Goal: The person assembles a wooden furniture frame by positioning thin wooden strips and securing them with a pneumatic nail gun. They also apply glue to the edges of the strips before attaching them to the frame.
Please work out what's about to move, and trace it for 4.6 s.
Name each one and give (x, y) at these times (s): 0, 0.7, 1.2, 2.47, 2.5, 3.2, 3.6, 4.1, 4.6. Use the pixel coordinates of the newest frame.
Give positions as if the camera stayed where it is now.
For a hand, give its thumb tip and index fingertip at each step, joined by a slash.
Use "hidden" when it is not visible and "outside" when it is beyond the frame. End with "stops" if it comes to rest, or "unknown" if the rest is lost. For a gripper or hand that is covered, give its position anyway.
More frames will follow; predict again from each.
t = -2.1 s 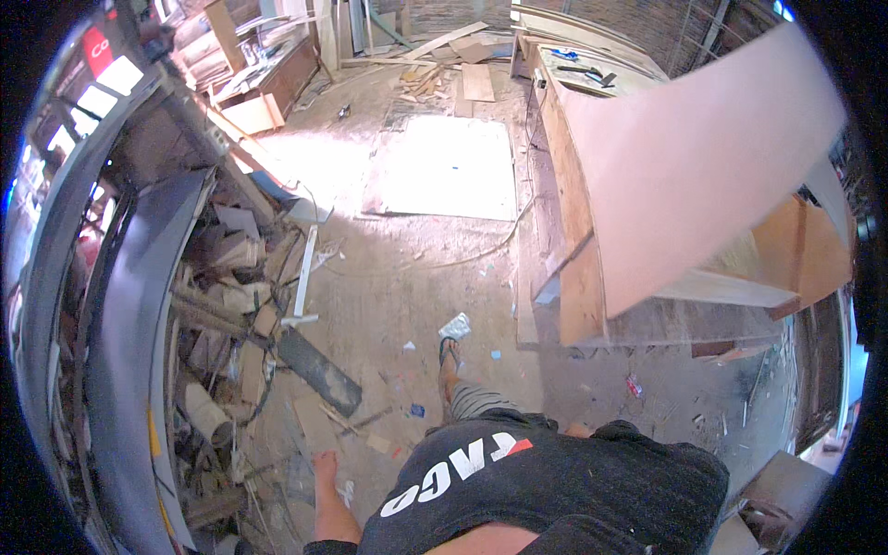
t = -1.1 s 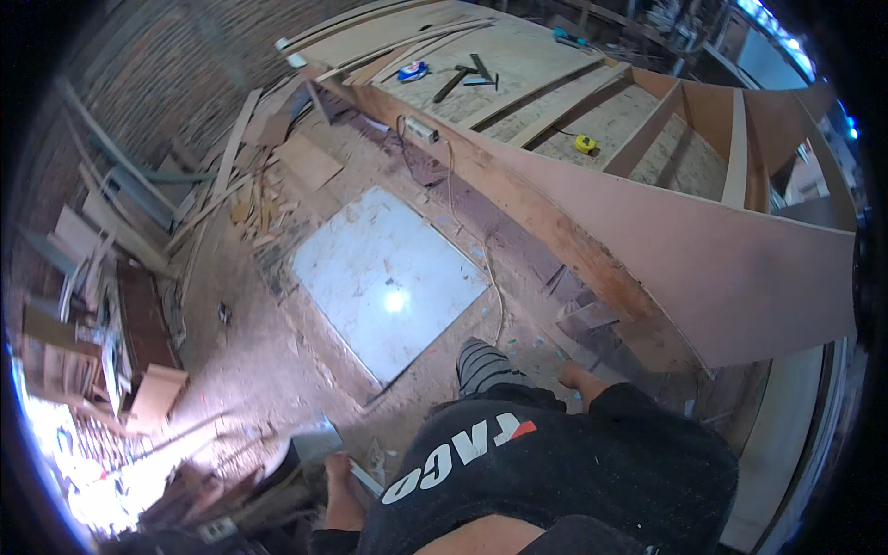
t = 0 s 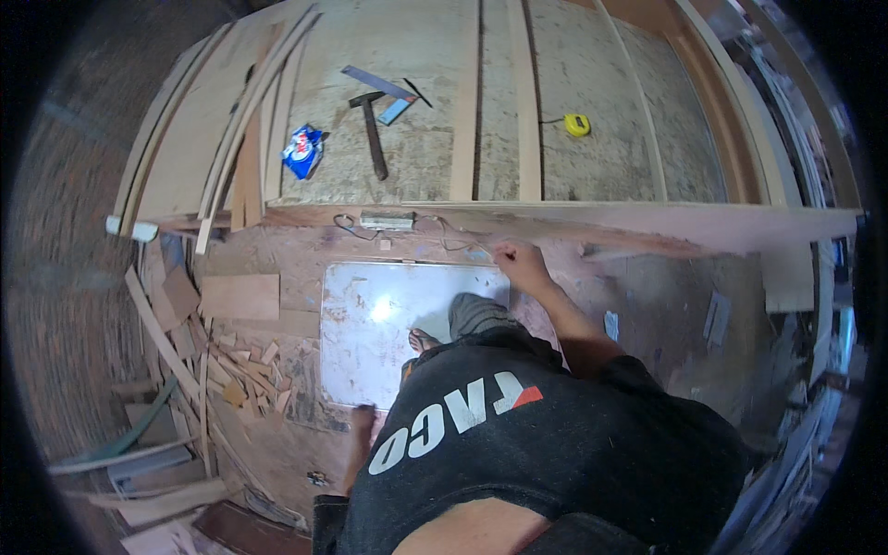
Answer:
curved wooden strip: (526, 90) (523, 76) (523, 64) (320, 72) (320, 73) (319, 80) (325, 91) (322, 88) (353, 95)
curved wooden strip: (243, 108) (243, 108) (243, 108) (247, 117) (246, 117) (308, 98) (324, 100) (326, 98) (362, 104)
left hand: (381, 404)/(374, 404) (374, 319)/(372, 321) (367, 304)/(361, 307) (228, 201)/(220, 210) (228, 199)/(219, 208) (302, 171)/(305, 181) (322, 174)/(332, 182) (326, 177)/(347, 186) (339, 199)/(349, 211)
right hand: (497, 253)/(496, 245) (512, 179)/(539, 151) (520, 163)/(540, 142) (355, 205)/(360, 171) (352, 205)/(359, 170) (313, 154)/(333, 137) (310, 160)/(333, 142) (309, 173)/(343, 149) (360, 152)/(364, 138)

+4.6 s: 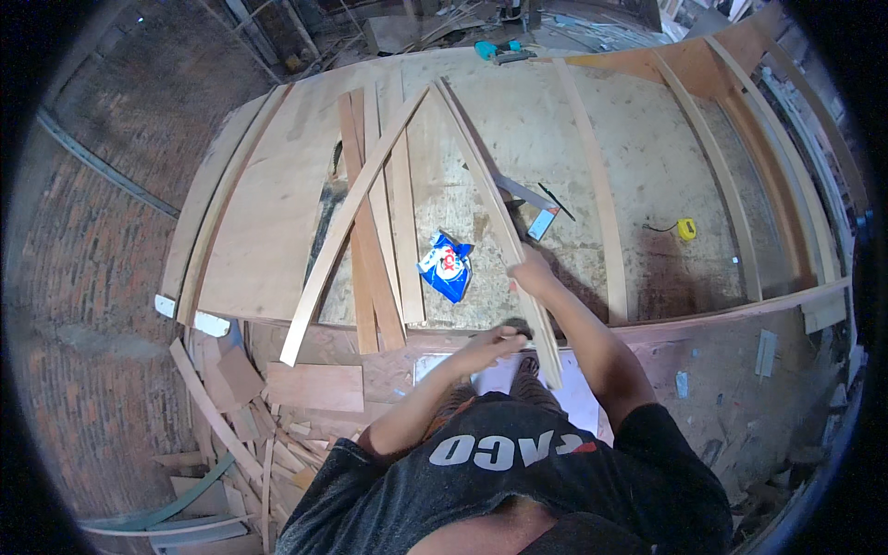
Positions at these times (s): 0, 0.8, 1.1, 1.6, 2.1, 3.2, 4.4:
curved wooden strip: (494, 201) (441, 221) (402, 238) (471, 203) (356, 202) (376, 280) (373, 333)
curved wooden strip: (488, 205) (433, 231) (389, 254) (298, 299) (329, 258) (385, 314) (398, 398)
left hand: (520, 334)/(518, 339) (429, 225)/(454, 236) (381, 234)/(407, 238) (227, 273)/(251, 266) (301, 235)/(332, 225) (335, 272)/(375, 240) (284, 356)/(339, 307)
right hand: (513, 270)/(511, 252) (533, 413)/(537, 381) (535, 384)/(537, 358) (553, 323)/(548, 323) (504, 347)/(508, 317) (546, 440)/(549, 423) (541, 434)/(548, 413)

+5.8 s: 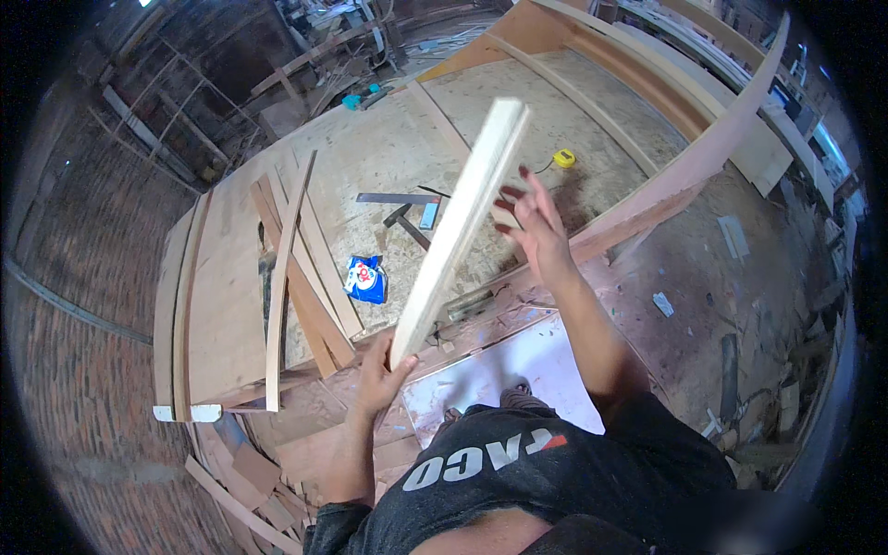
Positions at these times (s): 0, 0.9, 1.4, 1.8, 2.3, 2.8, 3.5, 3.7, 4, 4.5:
curved wooden strip: (441, 264) (414, 345) (390, 354) (380, 359) (368, 363) (324, 367) (318, 356) (307, 356) (298, 366) (281, 377)
curved wooden strip: (431, 261) (405, 342) (382, 355) (374, 360) (362, 363) (317, 369) (311, 357) (302, 357) (292, 364) (276, 375)
blue and white glue pouch: (365, 277) (365, 277) (365, 277) (365, 277) (365, 277) (365, 277) (383, 274) (389, 246) (273, 265) (230, 294)
left hand: (415, 360)/(406, 339) (402, 389)/(400, 343) (394, 370)/(405, 363) (390, 374)/(402, 365) (382, 374)/(392, 363) (326, 383)/(330, 379) (322, 369)/(317, 364) (312, 370)/(311, 363) (300, 379)/(298, 367) (281, 390)/(280, 371)
right hand: (517, 203)/(517, 175) (439, 250)/(438, 226) (385, 297)/(403, 232) (366, 305)/(367, 263) (356, 304)/(355, 266) (396, 280)/(406, 264) (388, 269)/(387, 259) (396, 243)/(388, 233) (278, 265)/(287, 258) (248, 310)/(248, 301)

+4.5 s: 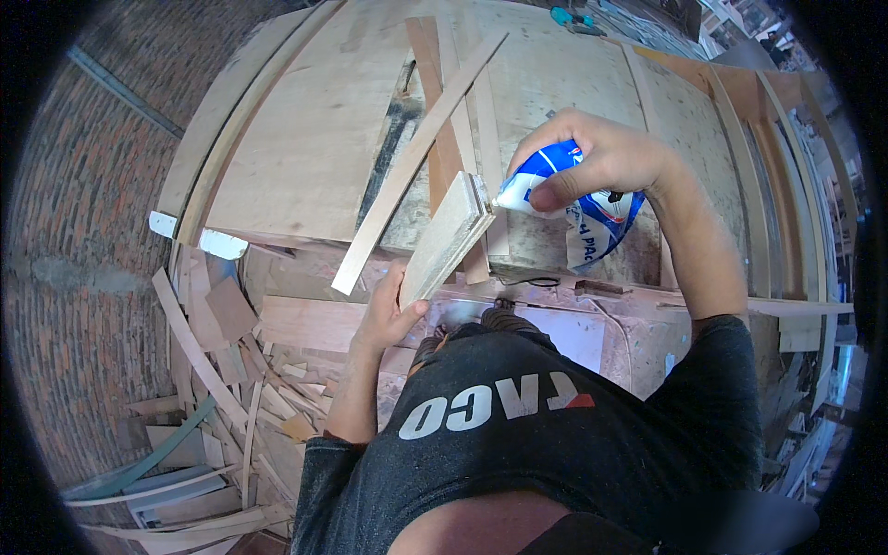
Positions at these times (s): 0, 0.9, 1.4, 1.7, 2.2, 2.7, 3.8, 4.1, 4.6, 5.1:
curved wooden strip: (426, 280) (418, 282) (418, 286) (352, 269) (338, 284) (441, 285) (645, 135) (597, 85) (595, 130) (588, 233)
curved wooden strip: (419, 273) (409, 276) (410, 279) (342, 267) (329, 298) (431, 297) (637, 136) (586, 86) (588, 133) (582, 238)
blue and white glue pouch: (580, 197) (557, 185) (543, 172) (540, 193) (549, 235) stops
left hand: (430, 303)/(418, 267) (423, 307)/(411, 269) (425, 309)/(413, 269) (367, 301)/(359, 270) (258, 297)/(285, 231) (310, 250)/(368, 219) (635, 274)/(643, 250) (641, 235)/(636, 234) (621, 193)/(620, 204) (555, 147)/(565, 153)
right hand: (546, 217)/(520, 190) (522, 210)/(499, 185) (495, 184)/(491, 167) (506, 174)/(522, 164) (502, 333)/(506, 308) (543, 373)/(557, 331) (645, 339)/(653, 334) (624, 306)/(633, 303) (619, 300)/(635, 281) (697, 386)/(697, 372)

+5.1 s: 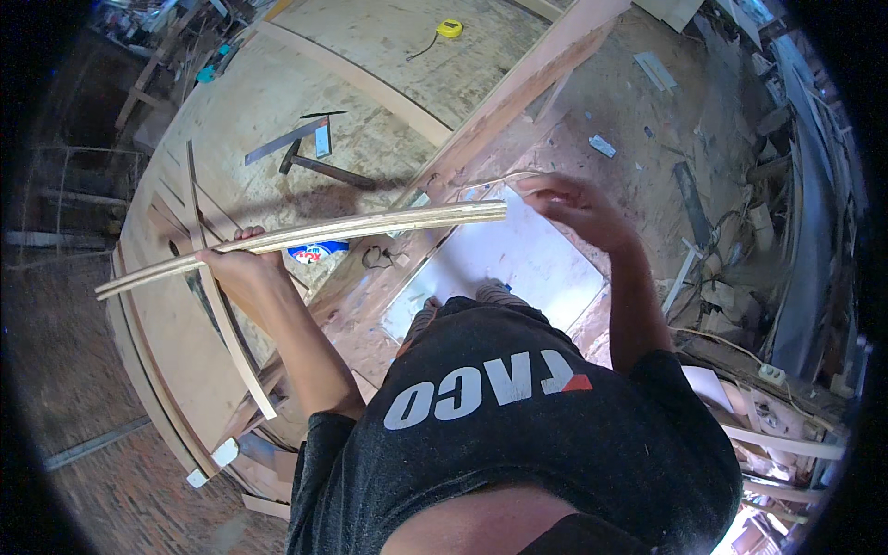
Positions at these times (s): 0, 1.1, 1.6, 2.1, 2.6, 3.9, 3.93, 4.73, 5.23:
curved wooden strip: (298, 232) (290, 257) (253, 282) (256, 284) (251, 271) (224, 284) (225, 286) (210, 297) (208, 286)
curved wooden strip: (298, 241) (291, 265) (254, 290) (257, 290) (254, 277) (224, 289) (225, 291) (213, 302) (211, 291)
blue and white glue pouch: (316, 250) (316, 250) (316, 250) (316, 250) (316, 250) (316, 250) (316, 250) (335, 229) (344, 209)
left hand: (196, 256)/(218, 231) (206, 273)/(228, 251) (208, 289)/(232, 273) (221, 289)/(239, 280) (228, 287)/(245, 277) (254, 271)/(274, 256) (254, 272)/(275, 258) (232, 282)/(249, 276) (221, 272)/(238, 262)
right hand: (538, 203)/(524, 188) (504, 246)/(483, 233) (453, 289)/(449, 275) (418, 274)/(418, 265) (400, 209)/(399, 204) (317, 258)/(322, 258) (316, 250)/(321, 249) (337, 234)/(329, 222) (345, 210)/(325, 200)

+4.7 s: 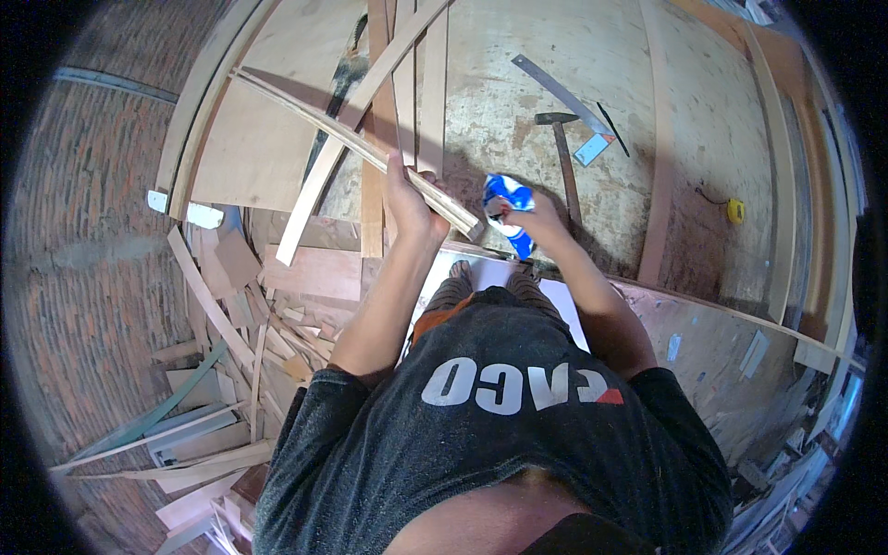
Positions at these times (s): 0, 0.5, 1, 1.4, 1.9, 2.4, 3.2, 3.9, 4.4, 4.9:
curved wooden strip: (354, 139) (365, 128) (366, 122) (365, 124) (359, 124) (362, 128) (362, 127) (363, 128) (368, 88) (585, 66)
curved wooden strip: (351, 146) (362, 136) (362, 131) (361, 130) (355, 131) (358, 135) (357, 134) (340, 149) (313, 146) (356, 67)
blue and white glue pouch: (509, 212) (559, 255) (525, 245) (526, 247) (524, 238) (528, 216) (526, 205) stops
left hand: (391, 154)/(412, 169) (392, 133)/(418, 145) (395, 126)/(421, 137) (394, 124)/(420, 136) (388, 124)/(416, 137) (384, 131)/(408, 145) (394, 140)/(415, 154) (413, 179)/(427, 187) (391, 191)/(382, 192) (430, 139)/(409, 135)
right hand: (506, 218)/(509, 197) (562, 264)/(551, 217) (519, 257)/(510, 222) (517, 253)/(511, 226) (520, 245)/(511, 220) (520, 207)/(519, 204) (515, 175)/(528, 159) (456, 195)/(457, 192) (468, 187)/(483, 179) (598, 178)/(587, 188)

